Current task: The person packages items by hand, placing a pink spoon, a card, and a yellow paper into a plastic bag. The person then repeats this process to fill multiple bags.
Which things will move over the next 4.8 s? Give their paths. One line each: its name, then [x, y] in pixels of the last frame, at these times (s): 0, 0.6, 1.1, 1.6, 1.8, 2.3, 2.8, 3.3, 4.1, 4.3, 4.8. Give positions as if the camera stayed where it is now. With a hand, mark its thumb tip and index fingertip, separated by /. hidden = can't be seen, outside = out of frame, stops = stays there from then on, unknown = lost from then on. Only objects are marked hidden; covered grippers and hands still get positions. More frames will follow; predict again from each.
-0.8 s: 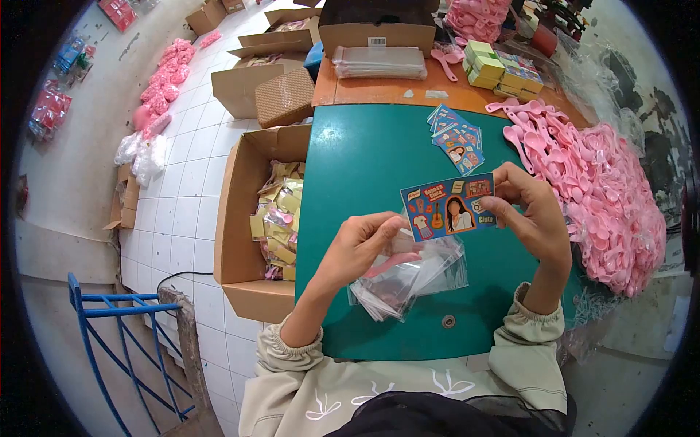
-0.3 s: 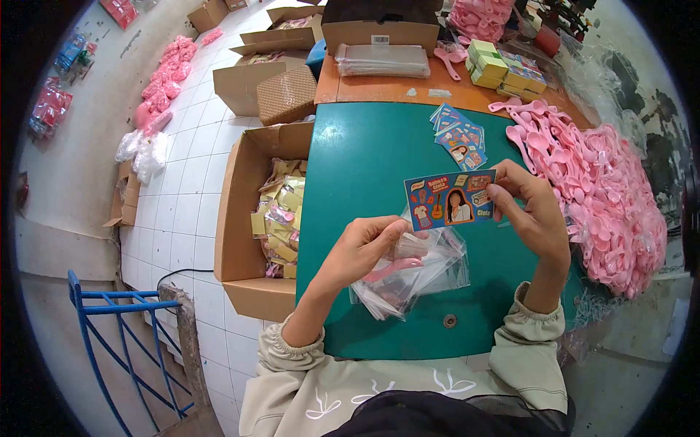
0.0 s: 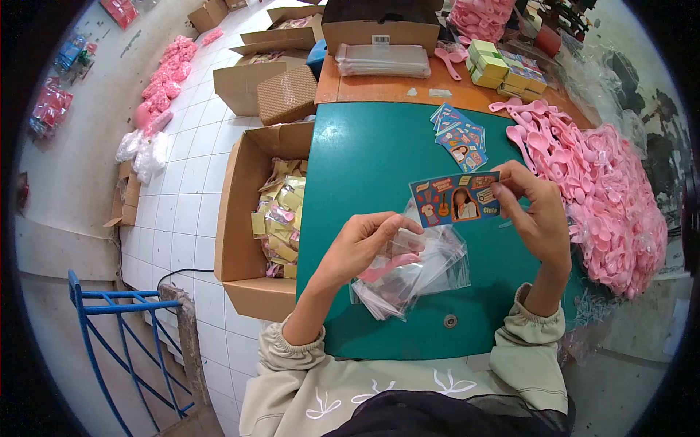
blue picture card with yellow back: [455, 199] [447, 224] [434, 255] [421, 282] [409, 279] [384, 252] [384, 256] [385, 265] [386, 269] stops
clear plastic bag: [405, 243] [412, 248] [417, 268] [424, 288] [420, 286] [383, 267] [384, 272] [385, 284] [391, 289] [390, 288] [385, 278]
pink plastic spoon: [392, 265] [396, 264] [404, 280] [411, 297] [418, 293] [402, 283] [402, 289] [397, 300] [408, 300] stops
left hand: [401, 216]/[417, 232] [406, 223]/[413, 231] [418, 257]/[402, 204] [379, 298]/[380, 249] [385, 294]/[375, 243] [362, 309]/[348, 276] [370, 317]/[355, 278] [369, 314]/[379, 295] [372, 322]/[379, 311] [372, 322]/[375, 314] [376, 315]/[370, 305]
right hand: [498, 185]/[494, 183] [475, 211]/[475, 201] [429, 264]/[427, 254] [438, 285]/[448, 281] [441, 283]/[453, 278] [396, 329]/[392, 317] [387, 335]/[387, 328] [538, 308]/[535, 302] [412, 314]/[412, 308] [412, 313]/[413, 305] [411, 298]/[414, 296]

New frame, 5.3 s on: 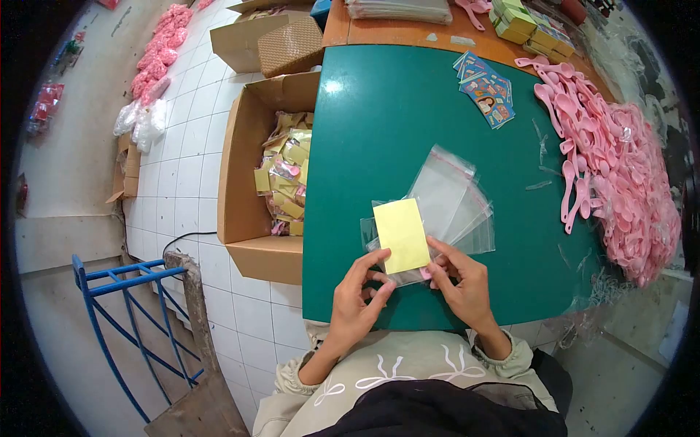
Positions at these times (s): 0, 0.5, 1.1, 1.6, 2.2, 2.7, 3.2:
blue picture card with yellow back: [401, 235] [266, 167] hidden hidden hidden hidden hidden
clear plastic bag: [402, 241] [268, 173] hidden hidden hidden hidden hidden
pink plastic spoon: [568, 189] [572, 172] [553, 159] [487, 170] [484, 163] [458, 193] [422, 219]
clear plastic bag: [440, 191] [440, 191] [434, 211] [423, 210] [427, 223] [436, 205] [417, 190]
left hand: [390, 285]/[383, 253] [281, 203]/[262, 182] [425, 197]/[427, 166] [420, 193]/[415, 189] [435, 199]/[427, 174] [431, 193]/[446, 201] [403, 174]/[431, 173]
right hand: [433, 267]/[430, 246] [561, 195]/[573, 184] [554, 174]/[548, 158] [502, 166]/[492, 155] [500, 148]/[522, 131] [480, 177]/[492, 165] [504, 108]/[509, 99]

